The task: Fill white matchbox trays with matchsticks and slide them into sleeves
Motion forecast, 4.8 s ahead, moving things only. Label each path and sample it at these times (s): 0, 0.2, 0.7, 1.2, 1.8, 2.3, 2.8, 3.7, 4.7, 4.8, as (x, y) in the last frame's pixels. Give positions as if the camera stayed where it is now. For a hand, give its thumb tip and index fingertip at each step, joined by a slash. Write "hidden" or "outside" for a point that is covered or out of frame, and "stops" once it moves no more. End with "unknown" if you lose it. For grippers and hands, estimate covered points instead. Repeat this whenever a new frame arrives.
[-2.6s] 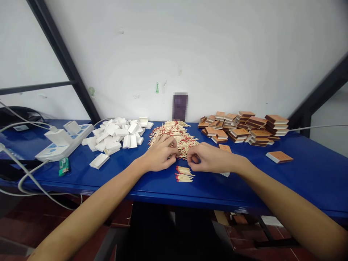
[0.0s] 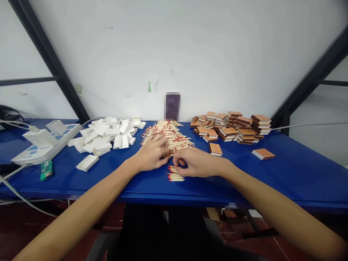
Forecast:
left hand: (169, 156)/(166, 158) (171, 158)/(168, 159) (173, 163)/(170, 164) (167, 161)/(175, 165) (167, 157)/(169, 160) (166, 159)/(173, 164) (166, 157)/(177, 161) (165, 157)/(173, 159) stops
right hand: (178, 169)/(180, 169) (182, 154)/(182, 156) (183, 159)/(183, 160) (191, 154)/(189, 157) (176, 160)/(173, 162) (187, 164)/(185, 164) (187, 161)/(187, 163) (181, 159)/(182, 162) (179, 158)/(180, 162) (180, 158)/(181, 159)

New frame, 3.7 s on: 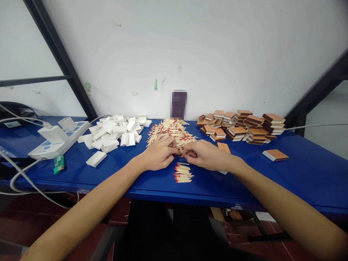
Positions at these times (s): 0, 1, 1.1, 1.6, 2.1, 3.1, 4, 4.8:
left hand: (172, 155)/(179, 157) (172, 156)/(179, 158) (172, 156)/(180, 158) (172, 157)/(181, 161) (171, 153)/(179, 160) (178, 154)/(181, 152) (179, 146)/(180, 146) (182, 157)/(182, 158)
right hand: (188, 157)/(189, 161) (186, 157)/(186, 160) (187, 156)/(188, 158) (193, 151)/(192, 153) (188, 153)/(187, 155) (187, 159)/(186, 160) (187, 158)/(186, 159) (197, 157)/(194, 159)

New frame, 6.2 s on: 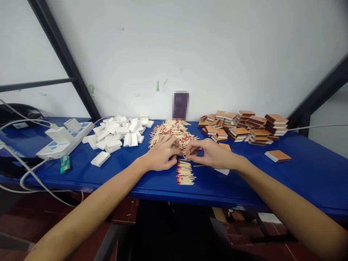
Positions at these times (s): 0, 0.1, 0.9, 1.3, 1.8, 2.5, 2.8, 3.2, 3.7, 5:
white matchbox tray: (222, 171) (222, 171) (222, 171) (222, 171) (222, 171) (222, 171) (222, 171) (225, 177) (209, 170) (206, 173)
left hand: (176, 157)/(183, 157) (176, 156)/(181, 157) (177, 154)/(181, 155) (176, 153)/(181, 155) (178, 155)/(179, 156) (178, 155)/(180, 157) (177, 157)/(182, 159) (189, 178)/(181, 162) (188, 185)/(182, 166) (174, 158)/(174, 160)
right hand: (188, 159)/(186, 159) (186, 161)/(186, 161) (193, 166)/(194, 167) (192, 160)/(192, 159) (200, 160)/(201, 161) (199, 158)/(195, 157) (214, 164)/(210, 156) (217, 184)/(210, 175) (198, 177)/(193, 163) (198, 160)/(196, 161)

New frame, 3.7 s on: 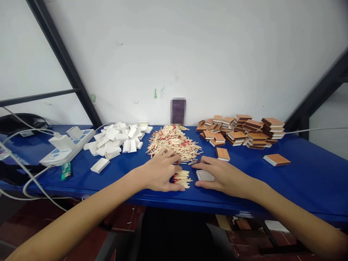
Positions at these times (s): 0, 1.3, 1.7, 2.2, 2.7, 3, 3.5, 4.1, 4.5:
left hand: (186, 192)/(181, 172) (172, 164)/(173, 166) (177, 164)/(178, 167) (179, 164)/(180, 163) (179, 163)/(182, 160) (179, 161)/(180, 161) (178, 161)/(178, 162) (179, 162)/(178, 162) (177, 161)/(175, 162)
right hand: (196, 183)/(192, 168) (196, 165)/(194, 166) (195, 165)/(194, 167) (202, 166)/(196, 170) (205, 165)/(205, 163) (202, 166)/(205, 168) (182, 169)/(186, 173) (187, 163)/(188, 166) (188, 166)/(188, 169)

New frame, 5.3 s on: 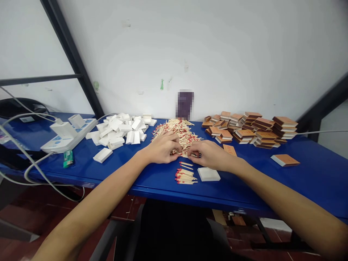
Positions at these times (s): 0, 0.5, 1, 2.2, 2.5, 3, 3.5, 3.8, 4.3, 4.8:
left hand: (179, 155)/(178, 155) (178, 153)/(178, 153) (179, 152)/(178, 154) (180, 154)/(181, 155) (180, 155)/(182, 155) (182, 152)/(181, 153) (182, 150)/(185, 151) (180, 148)/(187, 148) (179, 146)/(184, 148) (180, 153)/(182, 155)
right hand: (191, 157)/(190, 159) (192, 157)/(191, 160) (190, 160)/(191, 165) (193, 162)/(193, 164) (190, 165)/(190, 168) (190, 155)/(191, 161) (191, 159)/(188, 163) (190, 158)/(186, 162) (188, 156)/(178, 157) (187, 155)/(188, 159)

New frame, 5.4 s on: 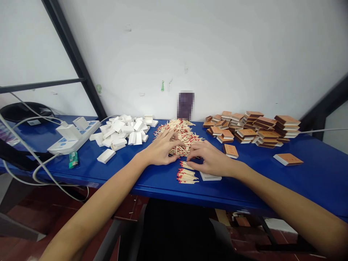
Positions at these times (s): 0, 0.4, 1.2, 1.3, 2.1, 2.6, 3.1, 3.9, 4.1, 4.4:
small bunch of red-tipped matchsticks: (187, 173) (187, 173) (188, 169) (187, 167) (192, 165) (193, 166) (201, 162) (212, 171) stops
left hand: (179, 156)/(184, 146) (179, 150)/(183, 144) (185, 162)/(182, 158) (185, 162)/(182, 158) (192, 174)/(188, 165) (190, 174)/(188, 165) (193, 173)/(192, 162) (208, 185)/(203, 167) (211, 187)/(204, 170) (208, 183)/(205, 171)
right hand: (187, 163)/(189, 166) (186, 188)/(185, 165) (188, 172)/(187, 167) (189, 171)/(187, 166) (194, 168)/(193, 168) (194, 168)/(193, 167) (203, 166)/(202, 165) (214, 175)/(213, 172) stops

